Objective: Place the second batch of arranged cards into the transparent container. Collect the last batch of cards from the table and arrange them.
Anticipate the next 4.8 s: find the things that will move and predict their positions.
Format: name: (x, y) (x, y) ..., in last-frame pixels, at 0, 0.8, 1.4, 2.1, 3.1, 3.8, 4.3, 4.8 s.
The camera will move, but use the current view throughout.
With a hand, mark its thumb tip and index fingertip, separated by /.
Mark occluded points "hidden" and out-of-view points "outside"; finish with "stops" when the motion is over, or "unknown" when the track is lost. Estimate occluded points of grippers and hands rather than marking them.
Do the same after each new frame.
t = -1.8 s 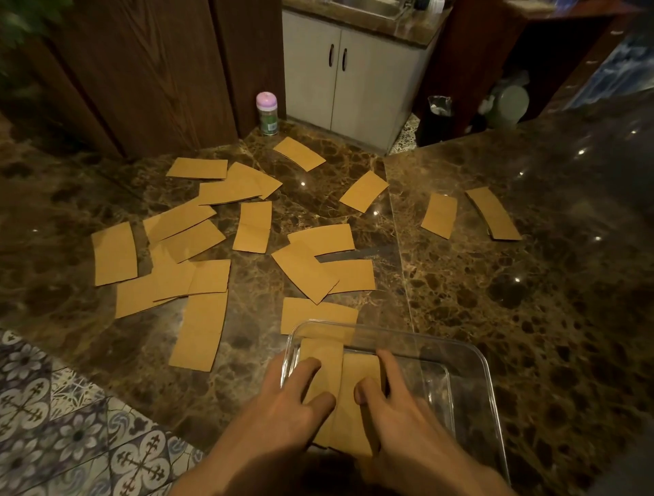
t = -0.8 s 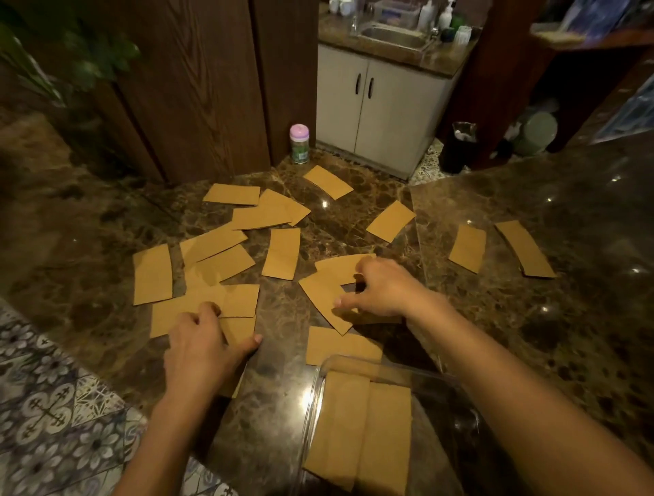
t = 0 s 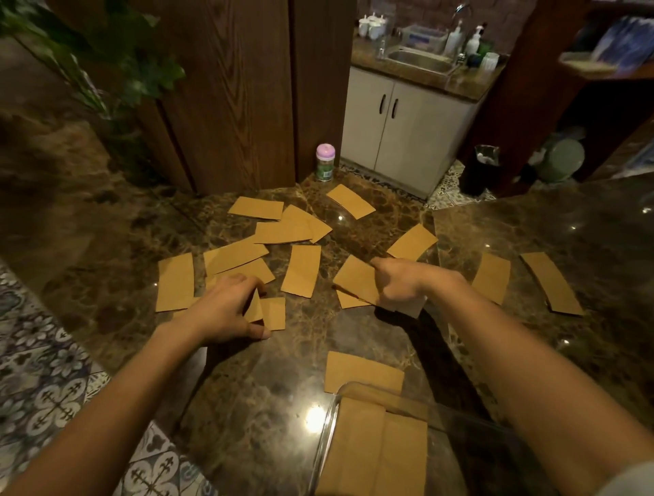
brown cardboard card: (253, 307) (310, 252) (333, 256) (384, 284) (420, 295) (407, 305) (396, 276) (405, 280)
brown cardboard card: (363, 281) (351, 355) (381, 315) (412, 254) (448, 309) (442, 324) (472, 339) (525, 287)
brown cardboard card: (364, 374) (364, 374) (380, 355) hidden hidden hidden hidden hidden
left hand: (274, 334)/(265, 289) (322, 274)/(291, 250) (338, 269)/(339, 242) (396, 213)/(418, 200) (456, 288)/(476, 288) (435, 305)/(420, 261) (429, 322)/(410, 269) (434, 296)/(417, 252)
right hand: (375, 300)/(369, 268) (368, 377)/(366, 343) (390, 345)/(381, 321) (380, 328)/(405, 260) (405, 401)/(432, 298) (453, 297)/(439, 258) (472, 346)/(467, 303) (503, 300)/(495, 249)

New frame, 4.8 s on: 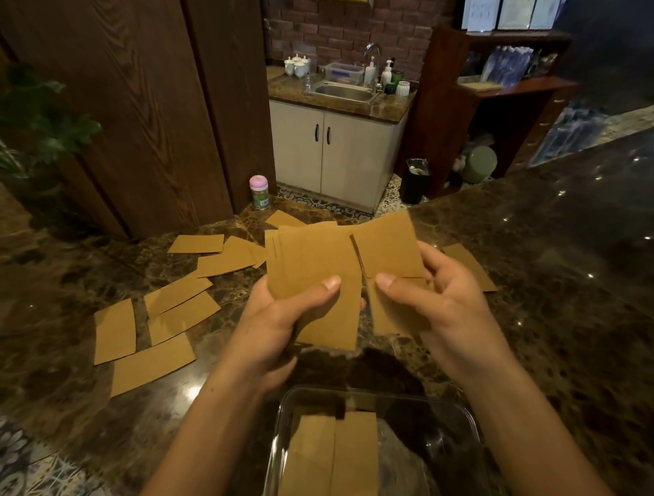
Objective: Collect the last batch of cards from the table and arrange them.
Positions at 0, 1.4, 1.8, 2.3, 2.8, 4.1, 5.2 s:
brown cardboard card: (312, 281) (302, 300) (297, 286) (302, 293) (303, 294) (291, 287) (316, 294)
brown cardboard card: (393, 268) (420, 237) (378, 361) (369, 300) (378, 310) (407, 283) (396, 299)
left hand: (334, 290)/(324, 256) (343, 298)/(327, 282) (328, 297)/(335, 278) (327, 289)/(334, 271) (340, 307)/(335, 278) (333, 313)/(312, 273) (337, 312)/(327, 276)
right hand: (385, 282)/(382, 243) (380, 259)/(379, 221) (387, 348)/(352, 337) (364, 296)/(368, 261) (368, 307)/(358, 278) (392, 276)/(391, 253) (384, 292)/(375, 269)

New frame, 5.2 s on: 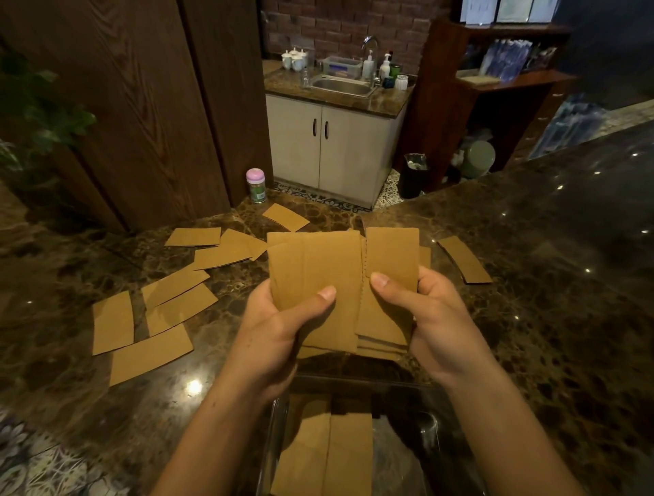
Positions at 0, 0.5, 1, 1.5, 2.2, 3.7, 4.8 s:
brown cardboard card: (310, 281) (296, 280) (319, 282) (306, 286) (302, 282) (269, 273) (305, 288)
brown cardboard card: (389, 286) (386, 289) (372, 288) (400, 267) (378, 287) (376, 294) (398, 270)
left hand: (330, 298)/(321, 264) (336, 289)/(319, 256) (344, 275)/(346, 261) (347, 308)/(327, 270) (340, 292)/(317, 265) (317, 279)/(297, 256) (352, 302)/(331, 272)
right hand: (377, 279)/(369, 258) (372, 278)/(362, 262) (360, 278)/(348, 265) (389, 251)/(382, 230) (366, 272)/(362, 248) (368, 278)/(361, 258) (388, 257)/(388, 238)

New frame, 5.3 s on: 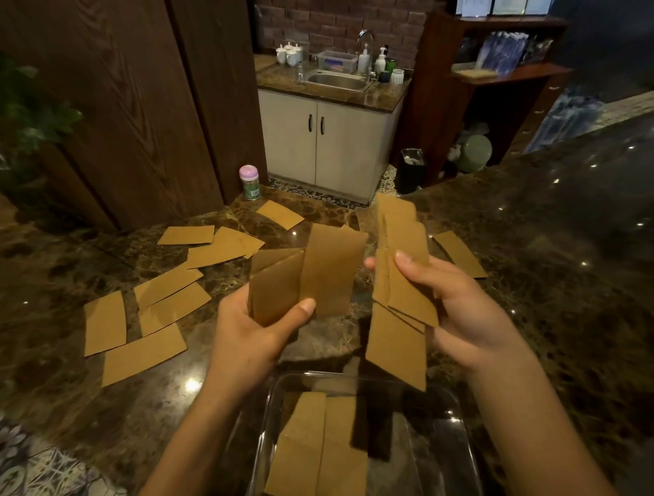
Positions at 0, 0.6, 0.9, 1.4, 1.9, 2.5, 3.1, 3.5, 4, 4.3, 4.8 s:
brown cardboard card: (278, 289) (286, 319) (292, 316) (319, 329) (310, 326) (297, 323) (289, 275) (286, 281) (272, 278) (261, 281) (269, 268)
brown cardboard card: (405, 281) (386, 281) (378, 285) (409, 270) (452, 287) (417, 293) (400, 282) (367, 314) (387, 278) (386, 264) (382, 275)
left hand: (314, 303)/(302, 276) (291, 267)/(313, 277) (319, 302)/(315, 292) (355, 358)/(350, 344) (358, 493)/(360, 460) (324, 304)/(329, 296) (341, 293)/(319, 261) (317, 275)/(338, 290) (322, 300)/(300, 265) (317, 304)/(285, 265) (313, 272)/(298, 251)
right hand: (396, 257)/(371, 251) (374, 282)/(364, 259) (367, 276)/(360, 260) (403, 260)/(405, 242) (448, 272)/(443, 256) (413, 286)/(398, 258) (390, 269)/(383, 242) (384, 319)/(360, 292) (375, 281)/(356, 257) (376, 255)/(372, 231) (367, 271)/(353, 254)

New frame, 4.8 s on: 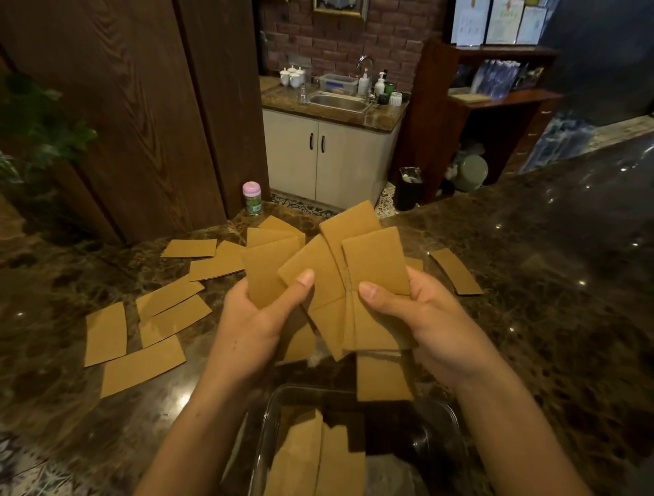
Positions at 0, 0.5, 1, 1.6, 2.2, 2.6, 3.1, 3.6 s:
brown cardboard card: (272, 281) (305, 291) (312, 297) (288, 288) (300, 288) (300, 300) (251, 270) (297, 291)
brown cardboard card: (379, 289) (349, 309) (380, 309) (381, 312) (377, 306) (386, 292) (373, 301) (397, 284)
left hand: (313, 286)/(300, 266) (321, 283)/(338, 277) (317, 293)/(334, 282) (324, 293)/(310, 275) (330, 291)/(329, 274) (326, 307)/(322, 292) (285, 280)/(270, 256) (299, 281)/(309, 265)
right hand: (365, 285)/(352, 269) (332, 304)/(395, 225) (376, 303)/(373, 281) (379, 305)/(370, 283) (374, 295)/(371, 276) (386, 283)/(371, 261) (374, 295)/(358, 277) (397, 273)/(384, 250)

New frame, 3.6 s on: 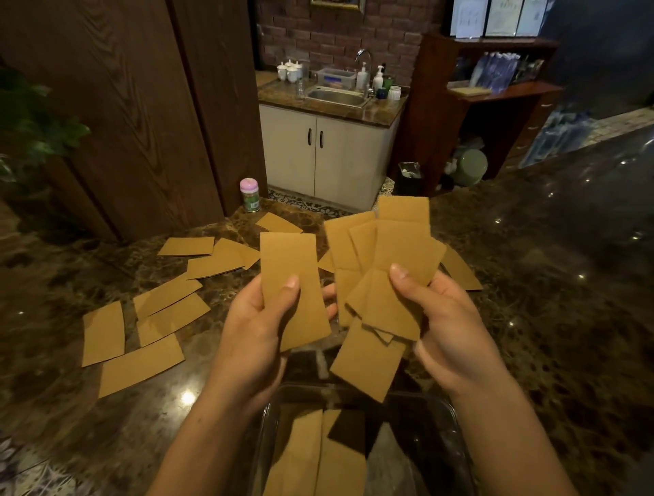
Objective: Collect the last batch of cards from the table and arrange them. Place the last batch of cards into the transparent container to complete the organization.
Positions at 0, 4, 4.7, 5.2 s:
brown cardboard card: (141, 366) (141, 366) (163, 354) (106, 318)
brown cardboard card: (103, 333) (103, 333) (103, 333) (114, 321)
brown cardboard card: (407, 267) (407, 267) (401, 262) (367, 238)
left hand: (296, 279)/(306, 263) (326, 458)/(323, 430) (172, 384)/(167, 342) (143, 330)/(91, 321)
right hand: (396, 270)/(382, 247) (395, 491)/(366, 435) (377, 269)/(412, 280) (342, 255)/(380, 267)

